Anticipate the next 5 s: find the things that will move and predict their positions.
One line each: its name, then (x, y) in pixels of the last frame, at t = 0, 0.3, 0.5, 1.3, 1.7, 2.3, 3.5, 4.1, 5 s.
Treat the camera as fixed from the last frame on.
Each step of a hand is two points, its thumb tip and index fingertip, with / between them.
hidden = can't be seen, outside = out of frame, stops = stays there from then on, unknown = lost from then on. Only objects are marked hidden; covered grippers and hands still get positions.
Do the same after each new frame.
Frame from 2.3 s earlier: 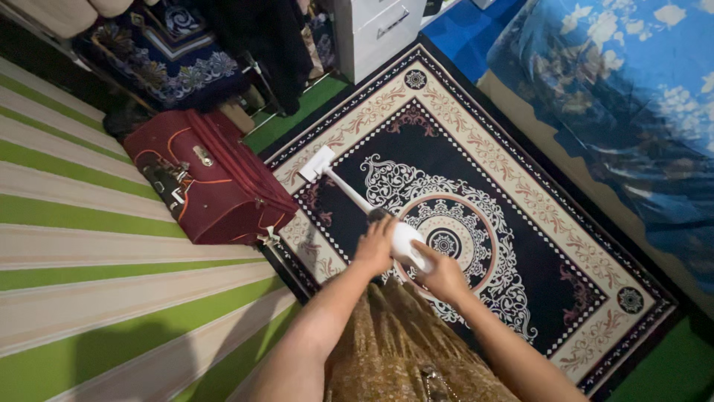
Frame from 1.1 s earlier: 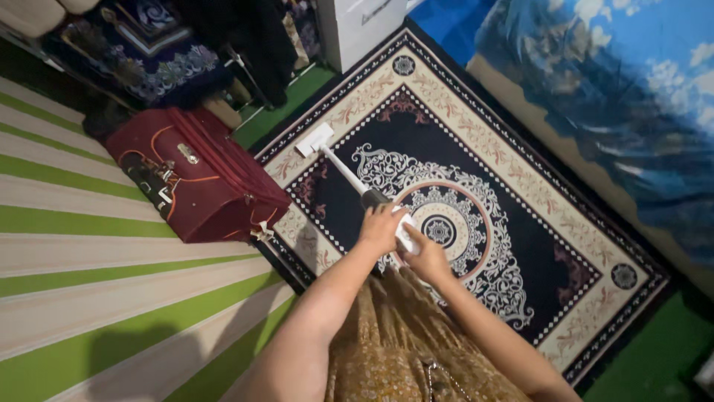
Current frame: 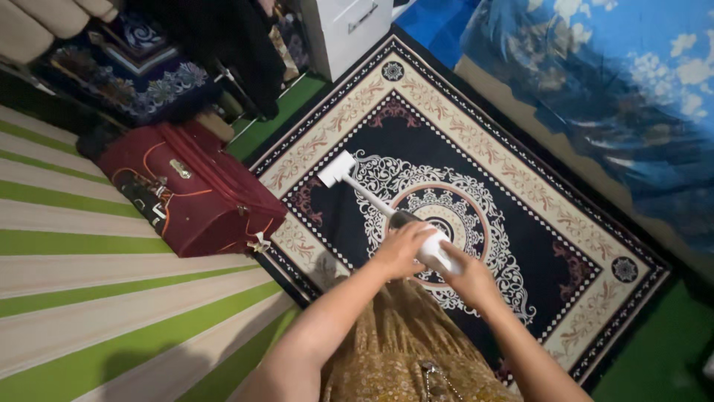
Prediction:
white stick vacuum cleaner: (399, 219) (399, 211) (383, 194) (386, 219) (384, 222) (389, 233) (459, 273) (410, 277) (468, 257)
left hand: (421, 265)/(431, 227) (421, 258)/(435, 223) (408, 251)/(409, 207) (422, 259)/(429, 225) (418, 260)/(420, 226) (424, 274)/(428, 237) (509, 306)/(500, 270) (444, 277)/(442, 268) (494, 283)/(501, 255)
right hand: (439, 268)/(445, 241) (439, 263)/(438, 231) (421, 247)/(418, 216) (437, 261)/(433, 233) (428, 267)/(428, 241) (428, 276)/(431, 250) (536, 313)/(513, 283) (472, 313)/(458, 284) (518, 302)/(508, 272)

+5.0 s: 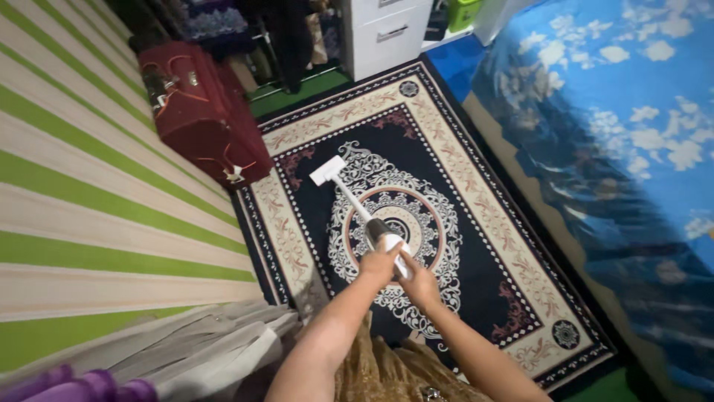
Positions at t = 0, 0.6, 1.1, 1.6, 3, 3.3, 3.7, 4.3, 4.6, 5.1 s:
white stick vacuum cleaner: (375, 228) (420, 256) (414, 227) (435, 243) (448, 229) (450, 244) (453, 226) (450, 236) (455, 217) (471, 253)
left hand: (392, 267)/(406, 242) (442, 302)/(450, 274) (423, 292)/(431, 251) (447, 299)/(456, 261) (429, 286)/(446, 249) (436, 284)/(454, 246) (440, 279)/(449, 251) (433, 281)/(449, 250) (421, 280)/(439, 256) (434, 296)/(459, 268)
right hand: (400, 276)/(401, 247) (448, 310)/(456, 284) (432, 270)/(442, 249) (452, 288)/(460, 274) (458, 271)/(465, 258) (453, 296)/(462, 274) (452, 274)/(463, 250) (449, 290)/(459, 263) (455, 267)/(465, 242) (472, 309)/(482, 283)

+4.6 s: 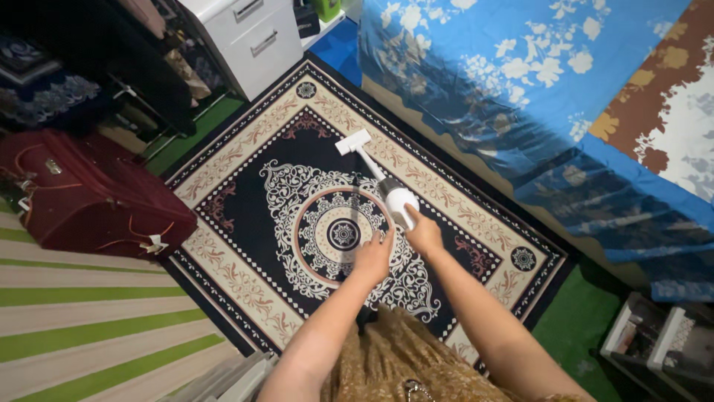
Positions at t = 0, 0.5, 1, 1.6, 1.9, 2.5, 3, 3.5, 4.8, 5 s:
white stick vacuum cleaner: (388, 185) (411, 214) (409, 192) (416, 207) (415, 193) (423, 211) (442, 218) (434, 209) (422, 208) (417, 228)
left hand: (384, 256)/(390, 227) (399, 265)/(410, 230) (396, 267)/(403, 228) (410, 272)/(417, 232) (406, 270)/(416, 234) (415, 270)/(426, 232) (422, 276)/(436, 242) (421, 271)/(435, 239) (422, 267)/(430, 226) (424, 270)/(432, 229)
right hand: (407, 230)/(407, 203) (433, 263)/(432, 235) (424, 236)/(425, 211) (430, 256)/(434, 229) (430, 238)/(432, 212) (430, 259)/(437, 235) (449, 265)/(459, 241) (438, 254)/(446, 235) (446, 261)/(447, 234) (444, 282)/(443, 250)

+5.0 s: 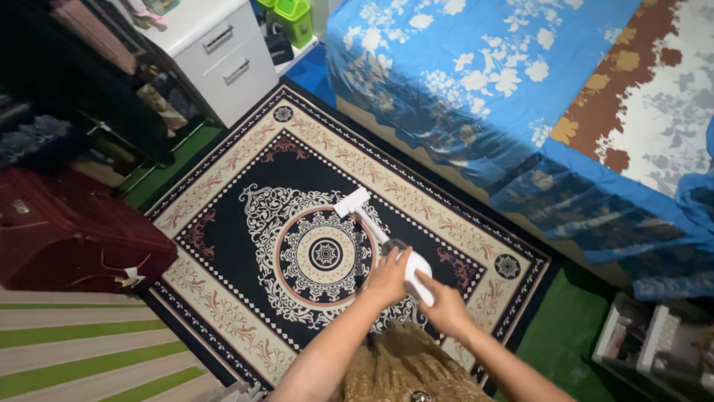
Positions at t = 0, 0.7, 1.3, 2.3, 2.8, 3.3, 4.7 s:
white stick vacuum cleaner: (392, 247) (385, 231) (363, 216) (347, 225) (353, 252) (335, 243) (337, 285)
left hand: (402, 289)/(407, 247) (406, 290)/(403, 246) (395, 277)/(385, 236) (377, 270)/(364, 234) (388, 288)/(373, 242) (374, 291)/(359, 255) (375, 318)/(353, 274)
right hand: (420, 300)/(417, 268) (415, 277)/(413, 249) (396, 254)/(391, 231) (383, 259)/(375, 236) (401, 290)/(386, 264) (371, 275)/(365, 252) (384, 319)/(370, 296)

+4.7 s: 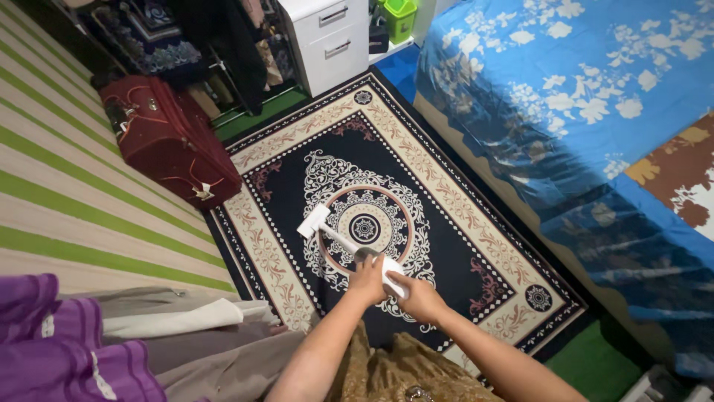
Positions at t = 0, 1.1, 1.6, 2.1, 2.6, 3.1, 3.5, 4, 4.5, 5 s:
white stick vacuum cleaner: (364, 255) (345, 258) (355, 267) (337, 255) (360, 267) (332, 259) (350, 279) (319, 264) (341, 274) (329, 266)
left hand: (387, 300)/(381, 253) (373, 297)/(365, 257) (383, 310)/(375, 262) (367, 299)/(356, 261) (393, 297)/(386, 254) (371, 307)/(354, 266) (385, 308)/(371, 263) (366, 303)/(346, 267) (374, 306)/(364, 260) (363, 299)/(349, 266)
right hand: (398, 298)/(391, 275) (381, 296)/(371, 272) (383, 302)/(386, 281) (377, 297)/(367, 271) (404, 296)/(398, 274) (375, 289)/(365, 266) (394, 302)/(388, 279) (362, 287)/(351, 267) (378, 296)/(375, 274) (374, 294)/(363, 274)

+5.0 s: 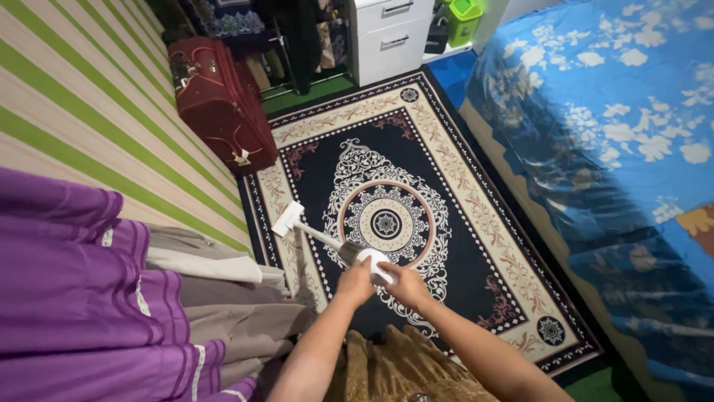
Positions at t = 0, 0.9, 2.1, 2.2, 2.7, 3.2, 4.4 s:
white stick vacuum cleaner: (349, 251) (382, 243) (436, 245) (441, 250) (427, 226) (450, 247) (459, 236)
left hand: (376, 291)/(368, 256) (392, 290)/(394, 252) (428, 295)/(426, 259) (434, 298)/(434, 262) (430, 295)/(429, 257) (449, 302)/(441, 261) (448, 293)/(439, 252)
right hand: (389, 287)/(381, 266) (405, 282)/(407, 264) (455, 288)/(461, 270) (459, 294)/(467, 277) (440, 266)/(446, 251) (455, 281)/(471, 270) (453, 268)/(463, 257)

